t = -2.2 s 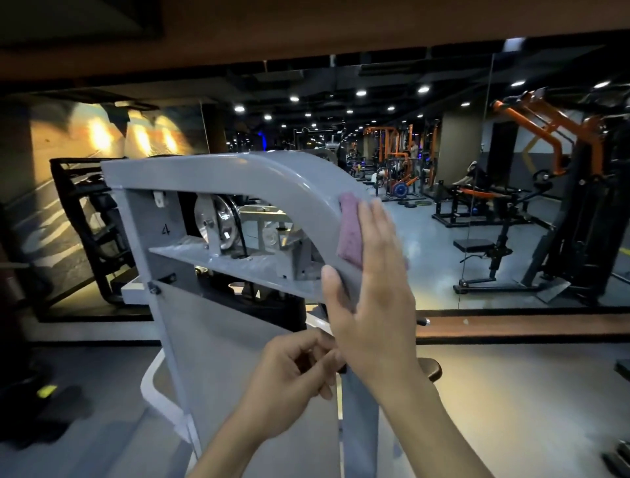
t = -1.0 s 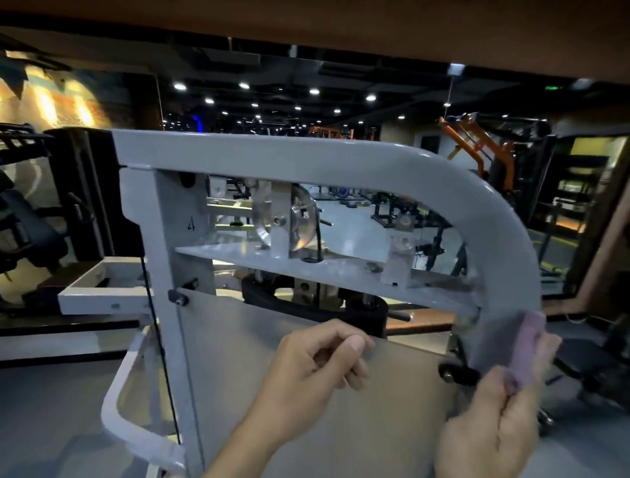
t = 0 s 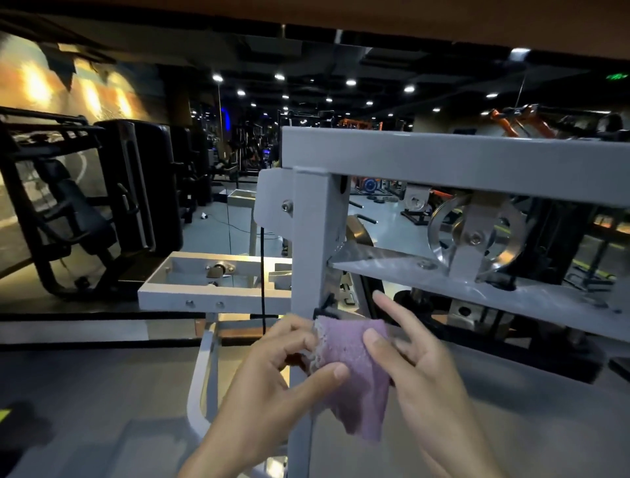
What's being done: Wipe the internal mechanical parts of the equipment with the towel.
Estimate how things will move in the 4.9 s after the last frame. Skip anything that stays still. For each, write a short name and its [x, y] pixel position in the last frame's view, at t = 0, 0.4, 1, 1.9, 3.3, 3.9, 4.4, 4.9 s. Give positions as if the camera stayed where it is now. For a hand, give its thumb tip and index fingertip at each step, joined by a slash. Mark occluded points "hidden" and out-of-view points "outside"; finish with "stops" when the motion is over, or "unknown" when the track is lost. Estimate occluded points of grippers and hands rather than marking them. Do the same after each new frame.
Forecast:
purple and gray towel: [352, 373] [337, 350] [381, 211] [347, 192] [356, 234] [348, 239] [335, 264] [332, 249]
left hand: [349, 369]/[328, 375] [350, 319]/[334, 322] [296, 251]/[301, 213] [289, 253]/[303, 215] [288, 262]/[303, 227] [290, 269]/[305, 237] [294, 273]/[308, 246] [297, 274]/[312, 254]
right hand: [366, 331]/[367, 290] [352, 328]/[330, 309] [369, 210]/[382, 200] [354, 200]/[343, 218] [367, 228]/[354, 226] [367, 240]/[358, 252] [344, 272]/[340, 275] [339, 259]/[334, 272]

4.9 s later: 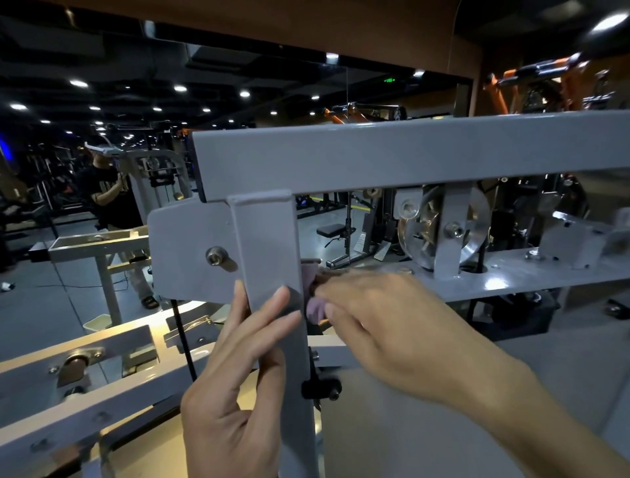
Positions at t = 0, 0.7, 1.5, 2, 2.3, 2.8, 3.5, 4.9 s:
purple and gray towel: [314, 298] [312, 233] [406, 275] [326, 315] [352, 304] [317, 313] hidden [382, 294]
left hand: [277, 354]/[299, 318] [263, 353]/[290, 314] [260, 366]/[288, 342] [261, 368]/[288, 338] [272, 363]/[294, 335] [301, 384]/[275, 320] [267, 363]/[294, 336] [353, 361]/[369, 290]
right hand: [331, 308]/[329, 327] [318, 233]/[308, 251] [431, 295]/[415, 274] [351, 330]/[329, 292] [368, 333]/[348, 288] [318, 330]/[313, 315] [306, 291]/[315, 306] [541, 341]/[506, 306]

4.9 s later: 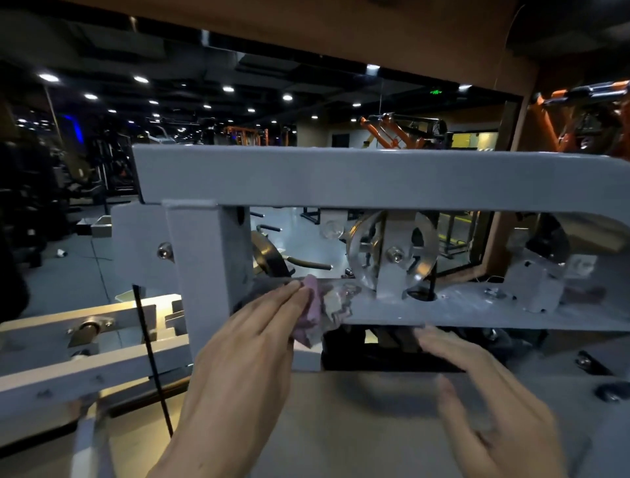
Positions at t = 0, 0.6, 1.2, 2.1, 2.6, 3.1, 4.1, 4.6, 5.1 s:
purple and gray towel: [320, 307] [326, 302] [323, 295] [358, 287] [346, 268] [395, 242] [386, 263] [425, 242] [457, 274]
left hand: [281, 367]/[306, 302] [307, 330]/[317, 306] [305, 298]/[314, 271] [342, 287]/[361, 288] [349, 263]/[332, 246] [383, 246]/[381, 244] [385, 270]/[380, 265] [411, 258]/[411, 251] [430, 293]/[453, 280]
right hand: [443, 378]/[417, 338] [419, 352]/[400, 344] [419, 360]/[396, 358] [414, 361]/[391, 356] [421, 365]/[399, 357] [422, 366]/[400, 359] [422, 366]/[403, 358] [421, 368]/[402, 358] [441, 374]/[418, 372]

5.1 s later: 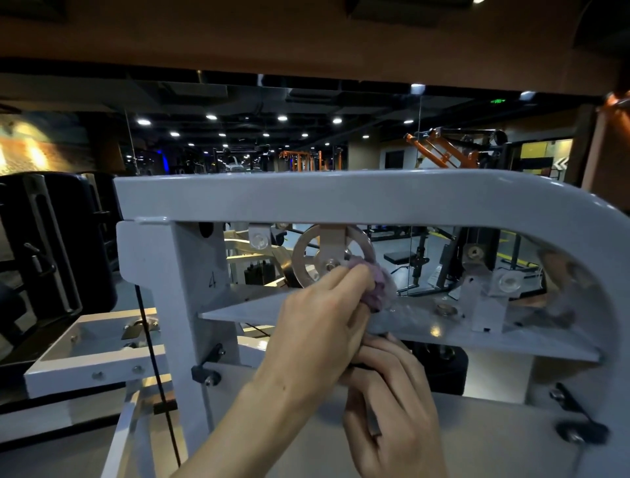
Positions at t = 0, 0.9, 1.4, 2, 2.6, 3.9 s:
purple and gray towel: [377, 285] [333, 263] [329, 297] [319, 307] [366, 315] [287, 296]
left hand: [355, 302]/[367, 289] [315, 272]/[310, 262] [317, 308]/[329, 291] [300, 315]/[310, 305] [373, 328]/[369, 323] [285, 288]/[291, 289]
right hand: [358, 381]/[340, 377] [368, 380]/[349, 385] [363, 383]/[346, 385] [360, 383]/[346, 382] [355, 377]/[350, 379] [353, 384]/[338, 392]

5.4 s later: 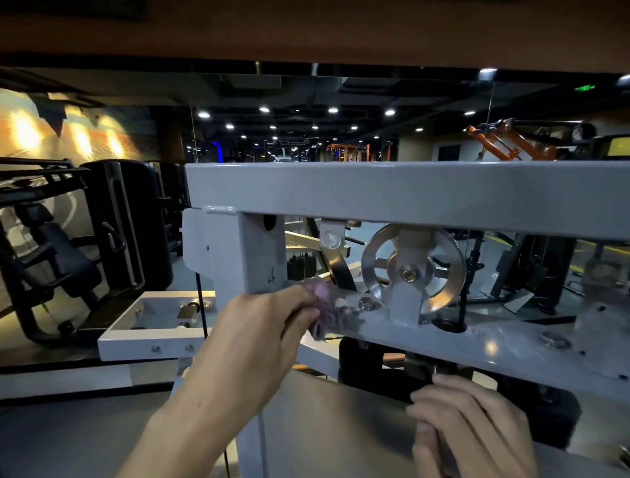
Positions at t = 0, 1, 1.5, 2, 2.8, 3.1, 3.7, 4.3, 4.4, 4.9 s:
purple and gray towel: [329, 309] [362, 316] [398, 325] [283, 299] [357, 297] [335, 335] [386, 448] [391, 454] [377, 458] outside
left hand: [314, 308]/[322, 312] [342, 312]/[368, 310] [374, 314]/[393, 313] [263, 292]/[279, 292] [346, 283]/[363, 295] [329, 313]/[354, 320] [378, 369]/[402, 379] [328, 387]/[338, 439] [340, 422]/[362, 417] outside/[352, 449]
right hand: [426, 415]/[403, 419] [424, 430]/[405, 428] [418, 438]/[402, 431] [417, 427]/[396, 434] [432, 433]/[409, 441] [445, 444]/[425, 446] [428, 392]/[400, 388] [429, 410]/[419, 420] [420, 405]/[404, 405] [419, 430]/[397, 388]

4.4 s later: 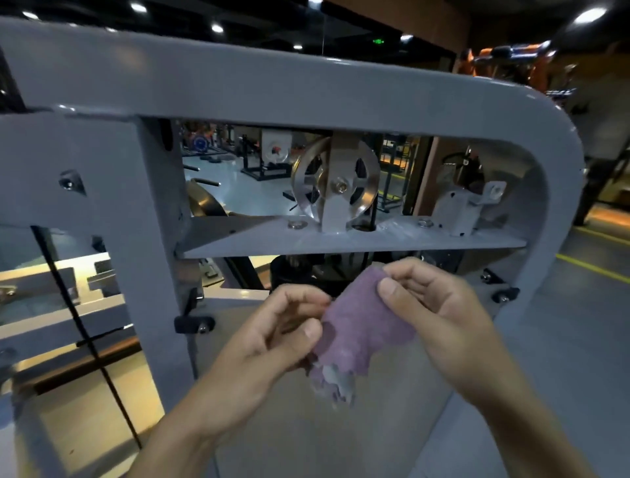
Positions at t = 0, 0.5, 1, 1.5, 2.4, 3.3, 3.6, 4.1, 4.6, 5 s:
purple and gray towel: [354, 333] [347, 355] [313, 410] [322, 408] [403, 460] [557, 425] [589, 407] [621, 425] [610, 433] [601, 431]
left hand: [317, 322]/[326, 313] [335, 361]/[328, 339] [324, 367]/[317, 383] [319, 374]/[336, 368] [440, 376]/[438, 333] [569, 364]/[550, 310] [588, 367]/[564, 323] [594, 367]/[559, 348] [610, 358]/[562, 357] [593, 344]/[561, 312]
right hand: [381, 282]/[368, 287] [378, 301]/[361, 276] [374, 353]/[374, 340] [340, 389]/[334, 406] [418, 394]/[405, 385] [567, 370]/[562, 353] [583, 349]/[586, 348] outside/[612, 352] [600, 356]/[606, 353] [587, 367]/[568, 352]

